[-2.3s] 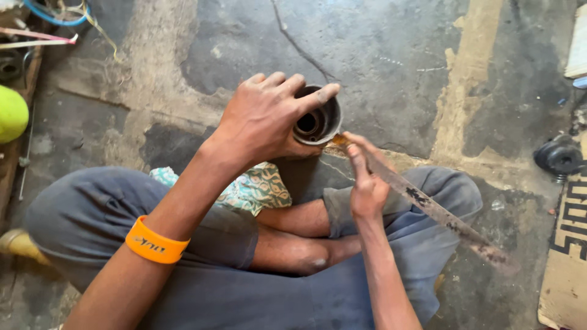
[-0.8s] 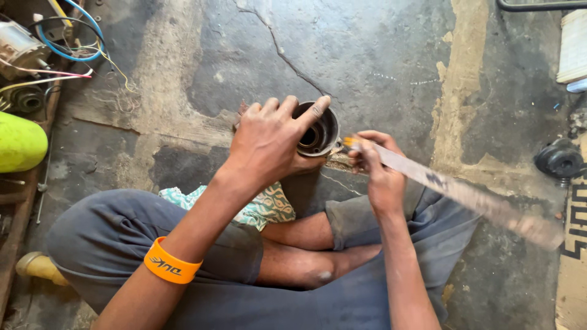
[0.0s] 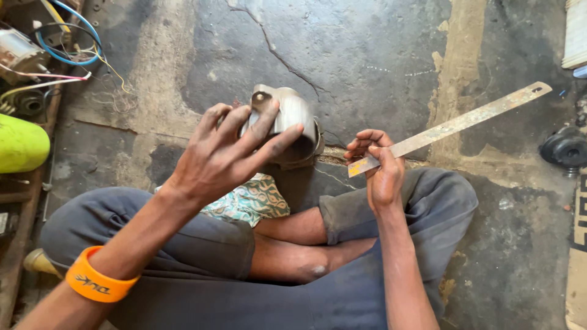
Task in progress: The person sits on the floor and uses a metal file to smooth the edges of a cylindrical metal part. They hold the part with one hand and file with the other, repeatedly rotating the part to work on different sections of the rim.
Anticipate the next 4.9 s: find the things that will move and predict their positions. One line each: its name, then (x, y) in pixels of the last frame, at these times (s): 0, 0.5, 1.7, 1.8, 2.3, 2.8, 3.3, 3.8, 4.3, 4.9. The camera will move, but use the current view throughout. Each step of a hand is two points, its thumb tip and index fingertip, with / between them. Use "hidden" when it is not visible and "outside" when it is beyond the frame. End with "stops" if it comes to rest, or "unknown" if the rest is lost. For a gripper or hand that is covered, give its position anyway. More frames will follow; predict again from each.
cylindrical metal housing: (284, 117) (288, 134) (295, 132) (298, 133) (297, 131) (298, 132) (297, 131) (298, 130) (304, 125) (304, 127)
long flat metal file blade with yellow tip: (449, 127) (443, 123) (333, 130) (337, 142) (337, 131) (365, 204) (366, 217) (375, 214) (378, 163) (387, 175)
left hand: (263, 142)/(298, 127) (264, 156)/(275, 103) (291, 162)/(284, 100) (292, 167)/(276, 93) (286, 165)/(282, 100) (288, 162)/(284, 99) (290, 163)/(285, 97) (305, 170)/(282, 98) (321, 154)/(290, 84) (320, 154)/(292, 83)
right hand: (376, 149)/(361, 136) (372, 151)/(361, 131) (334, 150)/(340, 119) (335, 154)/(339, 123) (339, 147)/(344, 120) (368, 215)/(367, 190) (364, 223)/(369, 193) (385, 233)/(372, 211) (373, 171)/(373, 165) (382, 165)/(383, 160)

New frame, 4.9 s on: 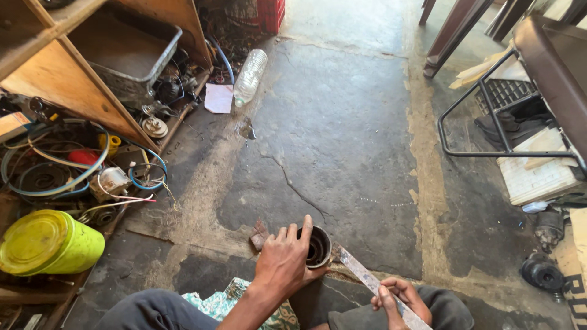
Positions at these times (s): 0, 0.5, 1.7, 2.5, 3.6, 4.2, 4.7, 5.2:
cylindrical metal housing: (315, 248) (315, 249) (299, 255) (299, 255) (299, 255) (299, 255) (309, 252) (309, 251)
long flat metal file blade with yellow tip: (390, 298) (415, 318) outside outside outside (364, 260) (343, 268) (346, 248)
left hand: (328, 273)/(306, 214) (328, 276)/(307, 218) (290, 263)/(262, 225) outside outside (342, 281)/(322, 235) (323, 279)/(296, 233) (324, 277)/(300, 239)
right hand: (384, 287)/(385, 282) (380, 285)/(372, 273) (416, 319)/(409, 301) outside (452, 295)/(463, 291) (368, 282)/(369, 262) (339, 268)/(346, 238) (344, 261)/(351, 234)

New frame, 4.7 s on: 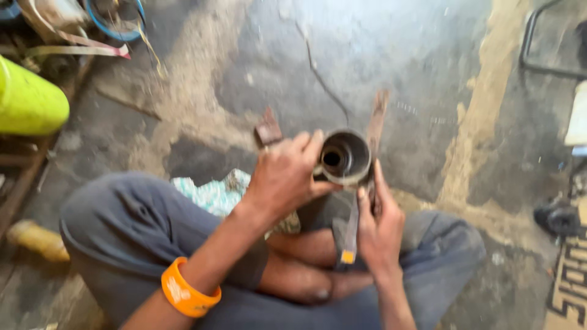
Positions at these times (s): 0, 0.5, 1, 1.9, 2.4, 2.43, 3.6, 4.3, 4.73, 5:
long flat metal file blade with yellow tip: (364, 179) (371, 157) (368, 161) (366, 186) (362, 178) (363, 173) (375, 176) (367, 168) (375, 161) (402, 171)
right hand: (360, 177)/(377, 145) (366, 170)/(381, 142) (365, 178)/(382, 152) (361, 198)/(377, 169) (354, 190)/(372, 163) (357, 184)/(375, 158) (370, 186)/(382, 156) (361, 181)/(377, 153) (372, 176)/(382, 154) (406, 188)/(403, 171)

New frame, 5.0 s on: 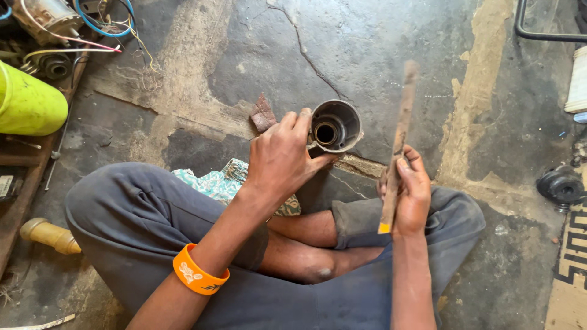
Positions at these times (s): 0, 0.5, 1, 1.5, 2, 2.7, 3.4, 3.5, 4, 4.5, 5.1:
long flat metal file blade with yellow tip: (398, 148) (415, 152) (395, 169) (372, 202) (360, 231) (378, 224) (351, 236) (349, 238) (341, 236) (340, 241) (343, 241)
left hand: (336, 158)/(308, 115) (336, 158)/(308, 111) (335, 157)/(308, 105) (334, 163)/(308, 82) (328, 166)/(327, 96) (325, 159)/(326, 95) (318, 162)/(326, 99) (319, 163)/(328, 99) (320, 166)/(329, 101) (327, 165)/(329, 101) (327, 166)/(329, 101)
right hand: (403, 164)/(399, 149) (399, 169)/(410, 149) (397, 171)/(377, 150) (366, 184)/(370, 160) (354, 189)/(367, 151) (393, 176)/(409, 145) (346, 170)/(354, 146) (346, 166)/(355, 147) (346, 161)/(355, 145) (345, 164)/(354, 149) (349, 162)/(361, 149)

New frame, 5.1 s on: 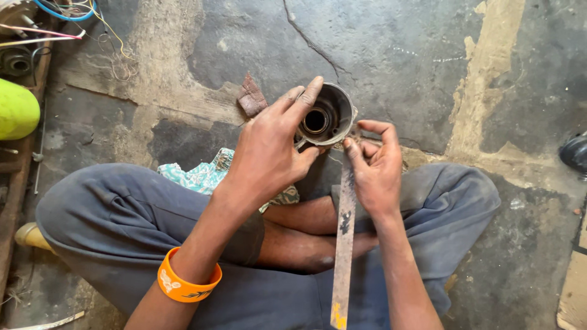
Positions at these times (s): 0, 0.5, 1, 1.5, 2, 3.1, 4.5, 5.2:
right hand: (349, 140)/(361, 123) (352, 139)/(362, 123) (348, 139)/(358, 124) (350, 136)/(365, 119) (351, 136)/(363, 122) (353, 137)/(366, 123) (351, 139)/(363, 124) (349, 136)/(356, 142)

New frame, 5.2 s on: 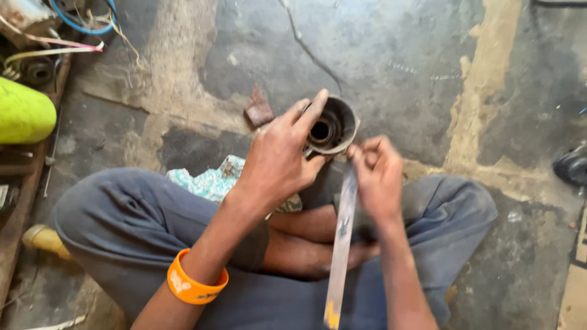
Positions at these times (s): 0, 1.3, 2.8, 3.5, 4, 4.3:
long flat metal file blade with yellow tip: (343, 233) (340, 171) (378, 176) (346, 154) (345, 173) (349, 159)
left hand: (325, 157)/(322, 88) (320, 150)/(321, 78) (317, 108)/(332, 99) (320, 105)/(334, 103) (319, 110)/(335, 102) (318, 112)/(336, 103)
right hand: (351, 149)/(358, 154) (344, 140)/(350, 143) (375, 146)/(369, 150) (350, 137)/(367, 107) stops

